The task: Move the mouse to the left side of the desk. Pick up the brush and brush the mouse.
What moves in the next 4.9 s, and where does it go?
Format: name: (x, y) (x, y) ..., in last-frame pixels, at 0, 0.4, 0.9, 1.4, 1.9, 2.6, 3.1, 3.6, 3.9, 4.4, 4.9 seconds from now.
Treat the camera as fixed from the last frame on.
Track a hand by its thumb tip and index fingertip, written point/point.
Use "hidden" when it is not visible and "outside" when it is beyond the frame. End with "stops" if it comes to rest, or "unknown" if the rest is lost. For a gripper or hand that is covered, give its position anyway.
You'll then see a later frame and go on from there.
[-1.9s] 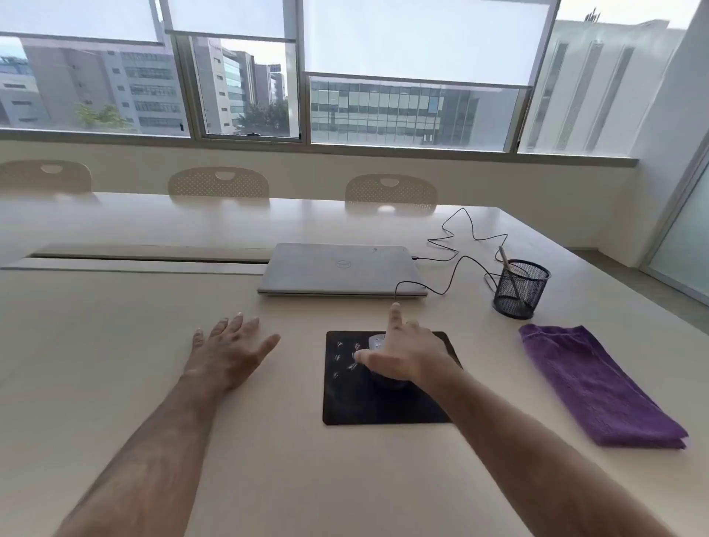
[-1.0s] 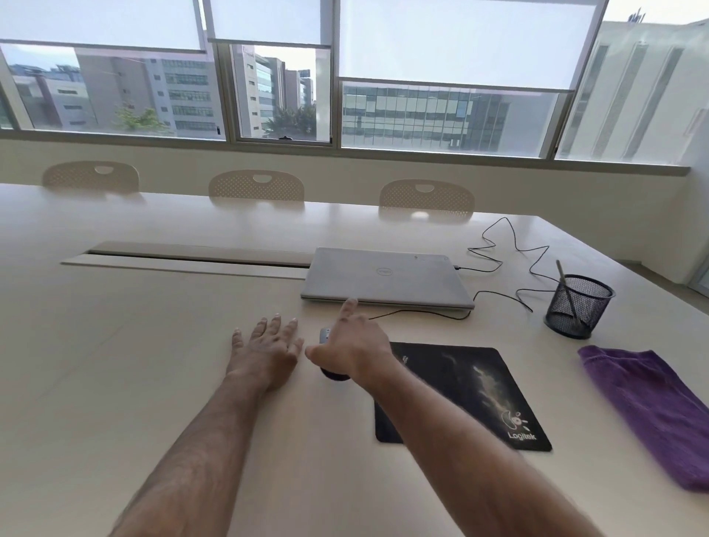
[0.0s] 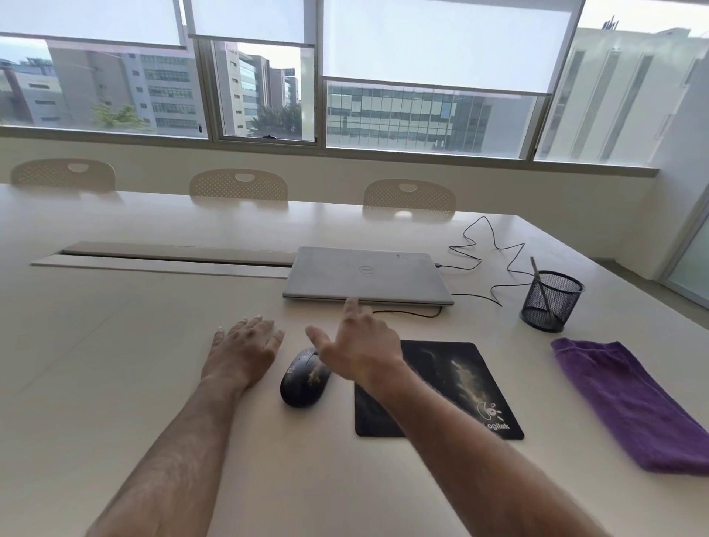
wooden-handled brush: (543, 291) (543, 291) (543, 291) (543, 291) (545, 283) (572, 242) (445, 259) (361, 300) (355, 312) (344, 321) (342, 312)
left hand: (277, 329)/(269, 317) (328, 296)/(313, 275) (453, 305)/(430, 276) (509, 331)/(478, 299) (510, 336)/(478, 306) (490, 317)/(463, 290) (385, 290)/(362, 274) (315, 345)/(317, 330) (303, 414)/(312, 327) (313, 410)/(303, 315) (317, 406)/(297, 308)
right hand: (315, 322)/(358, 288) (400, 301)/(430, 266) (507, 293)/(545, 260) (545, 267)/(566, 264) (543, 269)/(544, 268) (561, 233)/(570, 236) (442, 248)/(439, 259) (357, 293)/(355, 300) (356, 304)/(352, 312) (344, 318)/(338, 320) (344, 307)/(338, 311)

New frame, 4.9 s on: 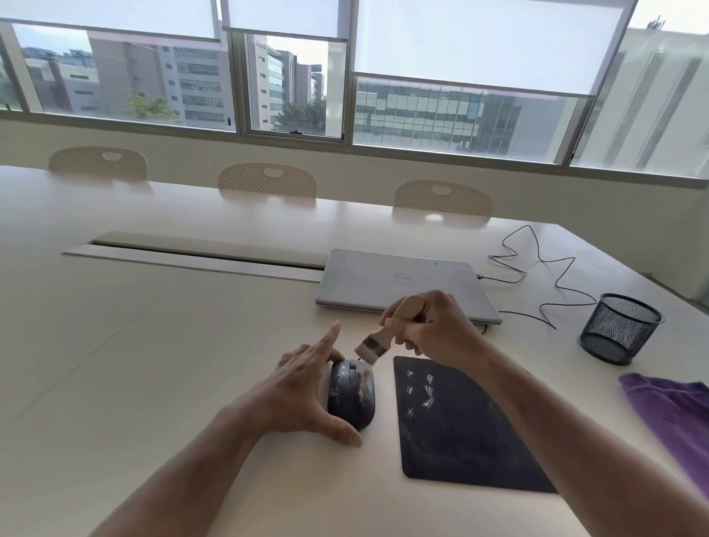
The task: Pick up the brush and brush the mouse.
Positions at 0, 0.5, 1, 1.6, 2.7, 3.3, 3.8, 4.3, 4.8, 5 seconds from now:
wooden-handled brush: (390, 330) (386, 343) (397, 337) (402, 343) (381, 343) (396, 349) (392, 370) (387, 400) (401, 397) (398, 350)
right hand: (391, 324)/(385, 328) (390, 328)/(386, 336) (406, 324)/(399, 333) (412, 332)/(401, 344) (380, 339)/(372, 344) (394, 339)/(391, 347) (392, 366)/(384, 373) (386, 401)/(380, 403) (402, 395)/(394, 405) (403, 347)/(393, 349)

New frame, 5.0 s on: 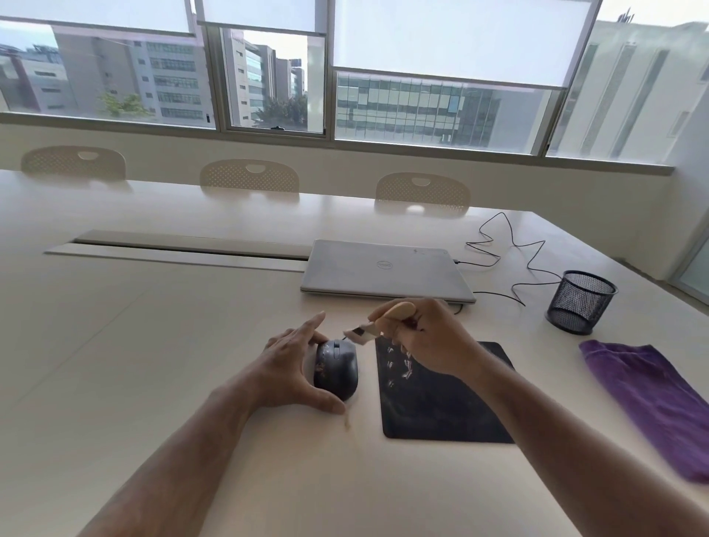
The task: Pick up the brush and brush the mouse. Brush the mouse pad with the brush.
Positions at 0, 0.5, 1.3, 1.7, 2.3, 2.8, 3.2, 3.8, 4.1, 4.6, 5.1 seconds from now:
wooden-handled brush: (377, 326) (375, 321) (494, 305) (504, 319) (488, 318) (486, 317) (482, 323) (499, 342) (499, 346) (511, 324) (508, 330)
left hand: (344, 406)/(321, 311) (343, 406)/(321, 312) (356, 354)/(328, 305) (460, 351)/(436, 314) (443, 356)/(432, 329) (443, 356)/(433, 328) (443, 357)/(433, 329) (441, 357)/(431, 330) (441, 357)/(431, 330) (450, 363)/(453, 347) (450, 362)/(452, 336)
right hand: (381, 323)/(372, 324) (375, 327)/(368, 334) (500, 292)/(492, 302) (504, 305)/(499, 317) (486, 310)/(486, 329) (485, 305)/(484, 325) (481, 311)/(479, 334) (499, 329)/(497, 353) (498, 338)/(496, 361) (510, 314)/(502, 329) (506, 313)/(501, 334)

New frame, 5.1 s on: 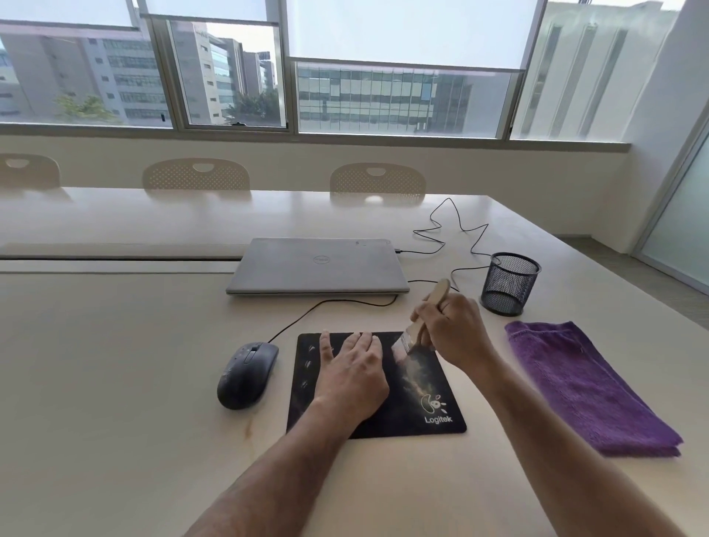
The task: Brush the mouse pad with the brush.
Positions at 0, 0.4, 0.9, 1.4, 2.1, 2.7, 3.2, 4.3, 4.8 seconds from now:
wooden-handled brush: (421, 319) (422, 315) (422, 325) (428, 312) (439, 327) (441, 338) (440, 335) (430, 351) (437, 342)
right hand: (419, 302)/(415, 324) (417, 307)/(416, 329) (418, 306)/(423, 334) (426, 299)/(423, 328) (438, 314)/(439, 333) (439, 324)/(442, 349) (435, 320)/(438, 345) (424, 330)/(426, 357) (431, 321)/(430, 350)

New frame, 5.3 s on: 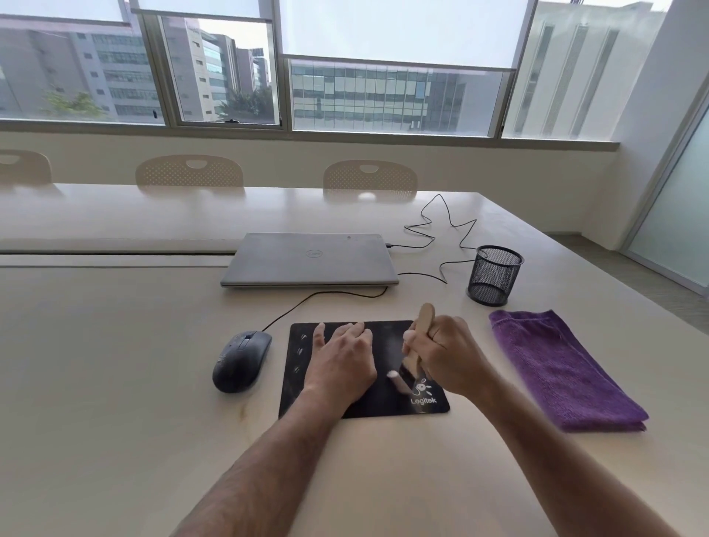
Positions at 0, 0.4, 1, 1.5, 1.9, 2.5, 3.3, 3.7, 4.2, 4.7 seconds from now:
wooden-handled brush: (415, 350) (438, 345) (445, 362) (436, 364) (439, 371) (431, 370) (413, 307) (426, 310) (450, 337) (433, 354)
left hand: (364, 345)/(371, 342) (363, 348)/(371, 360) (364, 351)/(372, 359) (365, 350)/(373, 360) (365, 351)/(372, 359) (366, 349)/(372, 358) (371, 344)/(371, 351) stops
right hand: (409, 329)/(413, 356) (436, 323)/(433, 350) (438, 337)/(436, 364) (434, 344)/(432, 371) (433, 343)/(430, 369) (426, 339)/(423, 365) (406, 291)/(406, 310) (425, 297)/(422, 318) (448, 319)/(442, 342) (429, 331)/(426, 358)

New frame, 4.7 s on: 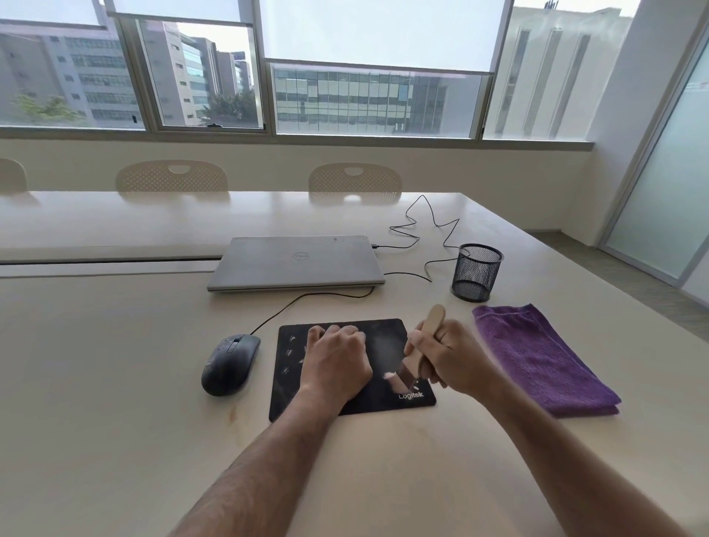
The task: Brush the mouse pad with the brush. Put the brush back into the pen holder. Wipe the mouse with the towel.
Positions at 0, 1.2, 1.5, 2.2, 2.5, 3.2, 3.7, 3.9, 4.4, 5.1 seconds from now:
wooden-handled brush: (419, 350) (515, 230) (499, 226) (487, 262) stops
purple towel: (543, 360) (543, 360) (543, 360) (543, 360) (543, 360) (534, 363) (539, 359) (538, 357) (402, 328) (233, 363)
left hand: (359, 342)/(359, 349) (396, 333)/(389, 318) (396, 333)/(389, 314) (395, 333)/(388, 314) (395, 332)/(388, 316) (395, 333)/(389, 321) (396, 331)/(392, 310) (349, 311)/(344, 290) (227, 386)/(210, 303) (221, 403)/(193, 288)
right hand: (414, 328)/(412, 353) (522, 219)/(506, 228) (502, 210)/(500, 223) (486, 250)/(498, 254) (493, 245)/(518, 236) (485, 333)/(502, 312) (505, 337)/(500, 321) (520, 337)/(502, 317) (382, 300)/(355, 281) (230, 358)/(186, 338)

